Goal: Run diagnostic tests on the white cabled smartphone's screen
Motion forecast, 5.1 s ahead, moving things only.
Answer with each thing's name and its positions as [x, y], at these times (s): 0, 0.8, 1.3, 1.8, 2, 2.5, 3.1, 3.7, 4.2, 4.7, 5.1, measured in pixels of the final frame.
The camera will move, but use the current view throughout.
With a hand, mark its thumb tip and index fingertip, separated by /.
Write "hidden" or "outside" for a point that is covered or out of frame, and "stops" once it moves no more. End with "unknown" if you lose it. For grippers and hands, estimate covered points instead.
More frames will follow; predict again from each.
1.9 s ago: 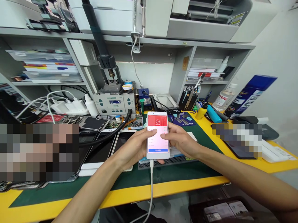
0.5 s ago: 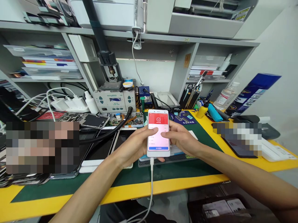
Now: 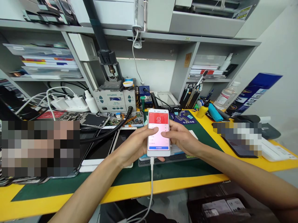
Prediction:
left hand: [159, 128]/[166, 125] [159, 129]/[166, 125] [154, 124]/[167, 124] [153, 123]/[166, 122] [152, 122]/[167, 122] [149, 120]/[168, 123] [154, 121]/[169, 121] [153, 119]/[170, 121] [151, 116]/[170, 120] [148, 119]/[166, 119] [153, 124]/[167, 120]
right hand: [160, 133]/[155, 125] [161, 133]/[156, 124] [162, 129]/[156, 123] [162, 128]/[154, 121] [163, 129]/[154, 121] [163, 126]/[153, 121] [167, 125]/[154, 121] [168, 126]/[155, 122] [166, 126]/[154, 120] [165, 130]/[154, 120] [165, 129]/[154, 119]

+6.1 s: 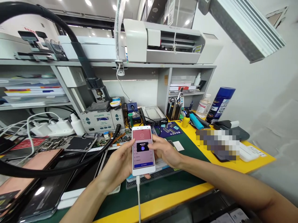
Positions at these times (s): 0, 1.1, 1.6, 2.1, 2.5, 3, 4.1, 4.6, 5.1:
left hand: [137, 141]/[147, 134] [138, 142]/[149, 136] [138, 142]/[149, 137] [138, 144]/[147, 135] [138, 144]/[147, 135] [138, 144]/[148, 137] [138, 144]/[150, 141] stops

